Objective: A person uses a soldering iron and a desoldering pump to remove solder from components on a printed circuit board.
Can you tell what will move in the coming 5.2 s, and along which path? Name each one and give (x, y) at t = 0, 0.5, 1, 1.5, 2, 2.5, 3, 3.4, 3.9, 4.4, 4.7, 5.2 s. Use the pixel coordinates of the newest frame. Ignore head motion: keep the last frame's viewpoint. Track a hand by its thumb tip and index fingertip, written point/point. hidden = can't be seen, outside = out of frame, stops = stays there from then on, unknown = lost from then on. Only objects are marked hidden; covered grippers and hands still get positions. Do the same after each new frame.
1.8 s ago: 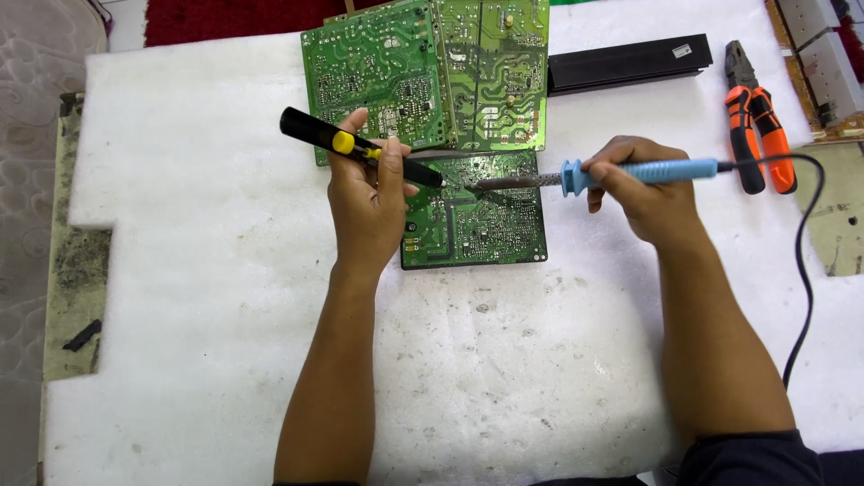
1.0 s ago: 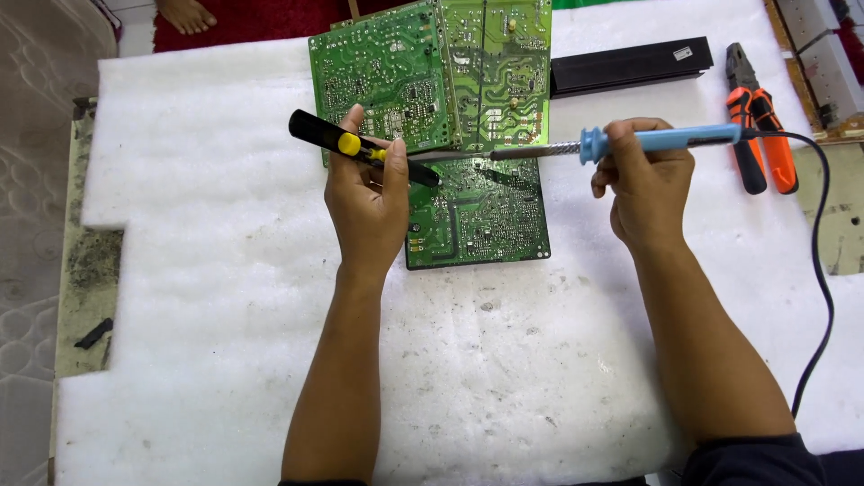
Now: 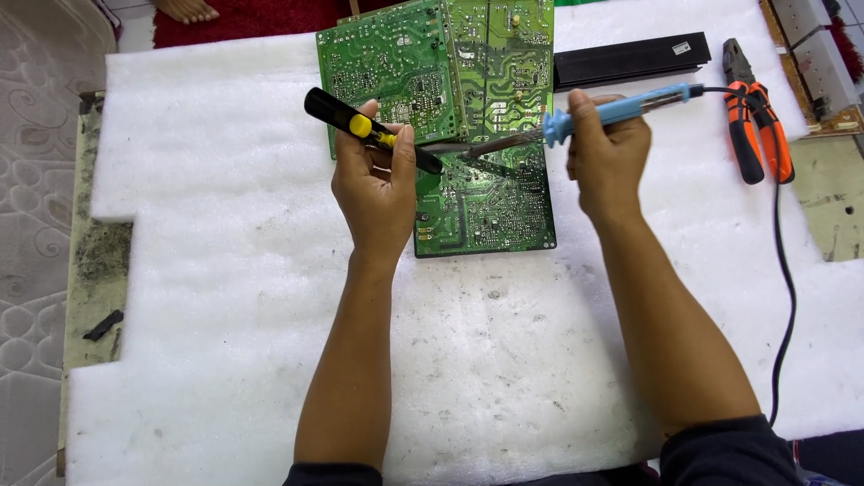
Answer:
blue soldering iron: (576, 121) (591, 134) (586, 136) (584, 139) (566, 163) (605, 147) (558, 137) (586, 151) (593, 154) (598, 151) (598, 150) (581, 169)
black and yellow desoldering pump: (375, 134) (376, 132) (348, 132) (350, 132) (365, 138) (371, 136) (359, 134) (364, 135) (370, 135) (368, 135) (370, 135) (376, 136)
left hand: (405, 134)/(375, 108) (403, 131)/(372, 106) (376, 125)/(340, 104) (377, 124)/(339, 102) (392, 135)/(360, 111) (398, 134)/(364, 108) (386, 131)/(348, 107) (388, 132)/(354, 108) (397, 133)/(363, 108) (394, 133)/(361, 106) (396, 132)/(363, 106) (401, 134)/(369, 109)
right hand: (575, 95)/(570, 112) (595, 101)/(589, 122) (630, 124)/(595, 130) (624, 125)/(592, 128) (577, 143)/(563, 155) (629, 116)/(606, 135) (600, 123)/(563, 128) (613, 122)/(582, 139) (610, 124)/(588, 145) (619, 118)/(595, 140) (616, 122)/(594, 143) (583, 151)/(577, 160)

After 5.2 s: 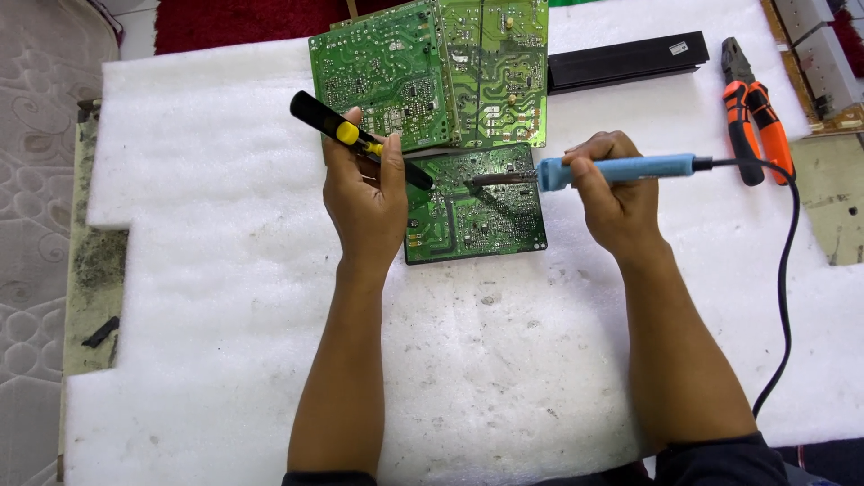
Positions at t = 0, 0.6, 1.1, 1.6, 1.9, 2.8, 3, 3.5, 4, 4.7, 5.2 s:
blue soldering iron: (574, 173) (589, 149) (591, 152) (587, 150) (592, 148) (591, 149) (578, 165) (594, 152) (593, 149) (588, 150) (579, 169)
right hand: (575, 154)/(569, 163) (608, 120)/(587, 138) (609, 123)/(587, 142) (606, 120)/(583, 139) (611, 120)/(588, 139) (603, 122)/(587, 139) (577, 149)/(578, 155) (612, 123)/(590, 143) (612, 122)/(588, 141) (605, 123)/(582, 142) (581, 150)/(576, 160)

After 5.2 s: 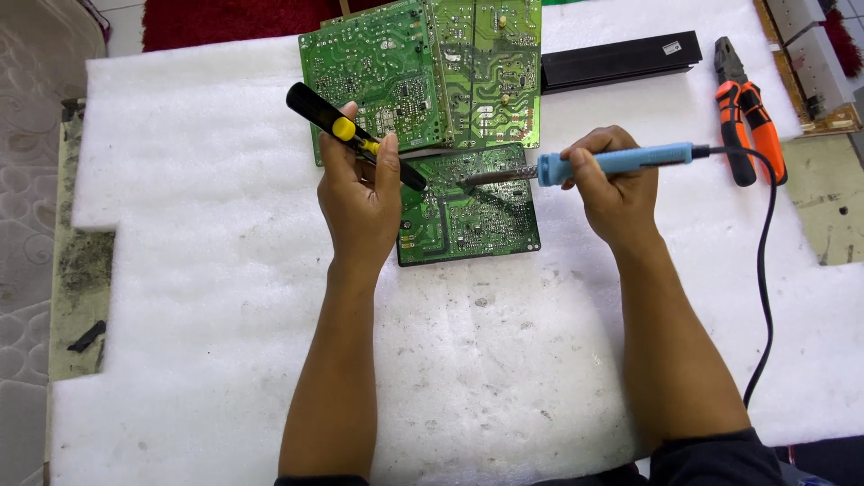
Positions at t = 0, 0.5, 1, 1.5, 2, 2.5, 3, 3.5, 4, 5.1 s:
blue soldering iron: (572, 167) (582, 155) (571, 173) (594, 149) (596, 145) (584, 151) (571, 166) (587, 155) (581, 156) (579, 152)
right hand: (574, 148)/(569, 158) (597, 127)/(580, 146) (571, 161)/(569, 165) (603, 147)/(601, 138) (622, 110)/(592, 137) (607, 119)/(582, 142) (575, 142)/(571, 157) (612, 123)/(586, 144) (596, 127)/(580, 147) (600, 120)/(577, 143)

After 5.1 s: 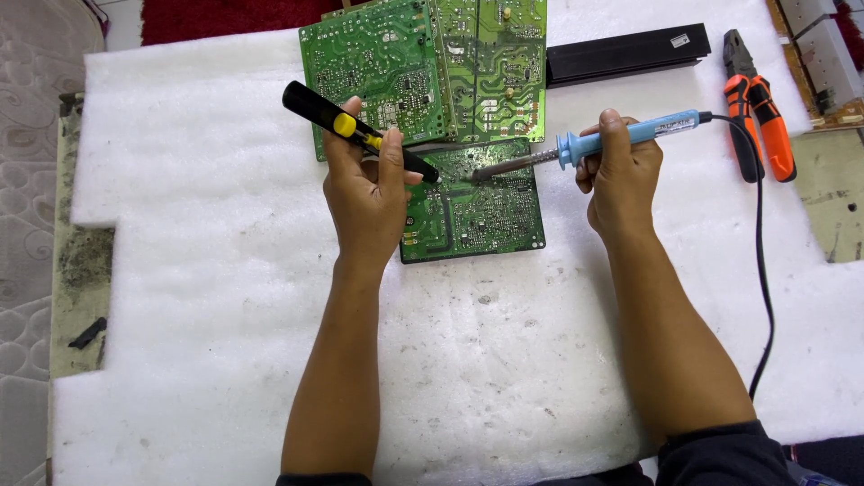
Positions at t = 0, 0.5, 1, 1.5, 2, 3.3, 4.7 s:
blue soldering iron: (585, 147) (589, 147) (596, 145) (618, 138) (614, 138) (611, 140) (614, 161)
black and yellow desoldering pump: (363, 134) (359, 132) (358, 132) (358, 133) (358, 133) (395, 142) (393, 145)
left hand: (390, 137)/(359, 105) (374, 132)/(351, 105) (379, 132)/(351, 105) (377, 133)/(351, 107) (376, 134)/(350, 108) (411, 144)/(386, 116) (411, 142)/(386, 113)
right hand: (607, 114)/(583, 138) (610, 114)/(586, 139) (616, 111)/(592, 137) (640, 104)/(617, 130) (637, 105)/(613, 130) (628, 113)/(610, 130) (630, 128)/(627, 152)

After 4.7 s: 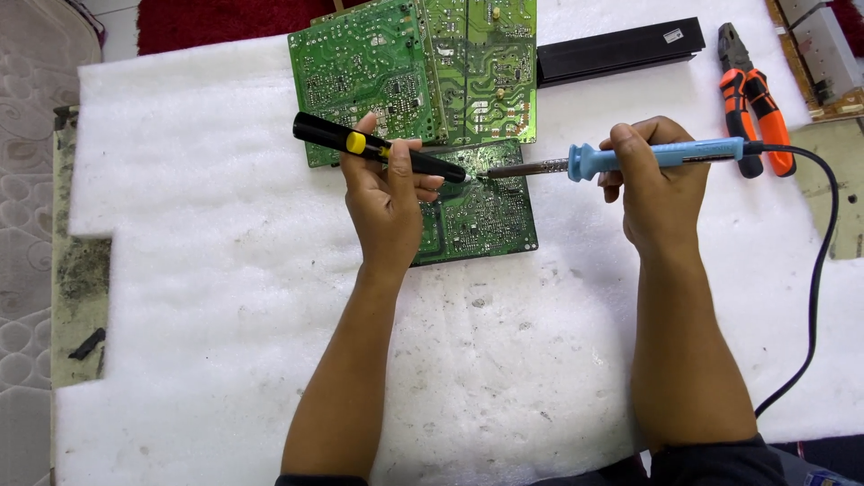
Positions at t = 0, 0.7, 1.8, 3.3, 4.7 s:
blue soldering iron: (605, 161) (612, 156) (566, 122) (551, 125) (551, 125)
black and yellow desoldering pump: (381, 150) (377, 151) (299, 151) (434, 225) (415, 205)
left hand: (398, 147)/(373, 118) (384, 145)/(379, 124) (283, 139)/(286, 100) (459, 232)/(448, 218) (439, 185)/(422, 197)
right hand: (619, 127)/(618, 151) (634, 111)/(616, 143) (609, 101)/(575, 123) (530, 213)/(518, 188) (510, 214)/(535, 212)

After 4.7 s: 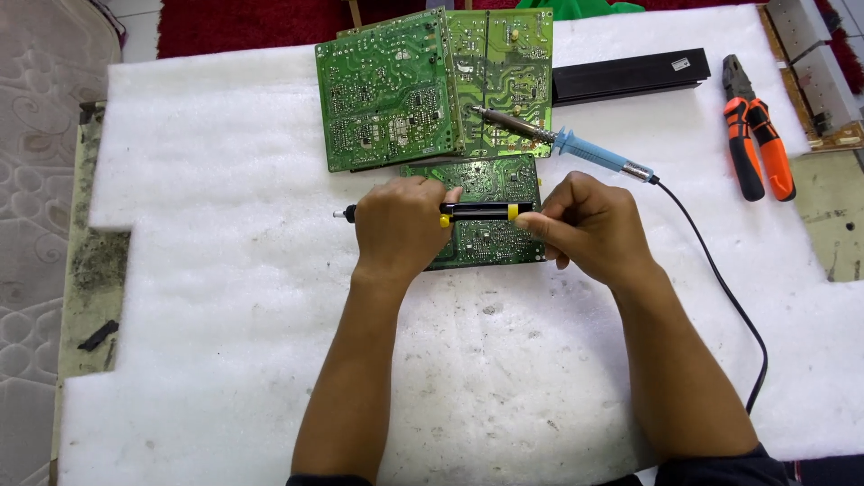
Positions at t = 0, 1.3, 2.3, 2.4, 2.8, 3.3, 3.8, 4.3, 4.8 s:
black and yellow desoldering pump: (429, 213) (446, 231) (432, 231) (431, 234) (447, 235) (458, 209) (507, 206) (492, 191) (485, 179)
left hand: (453, 195)/(436, 205) (459, 229)/(459, 225) (438, 228)/(440, 232) (442, 226)/(443, 234) (456, 229)/(455, 234) (477, 218)/(456, 208) (518, 216)/(508, 207) (502, 206)/(489, 196) (510, 192)/(492, 180)
right hand: (523, 224)/(547, 223) (513, 251)/(521, 238) (505, 250)/(506, 235) (496, 249)/(508, 239) (509, 250)/(524, 242) (541, 196)/(549, 166) (562, 165)/(543, 153) (526, 189)/(499, 175) (548, 170)/(542, 142)

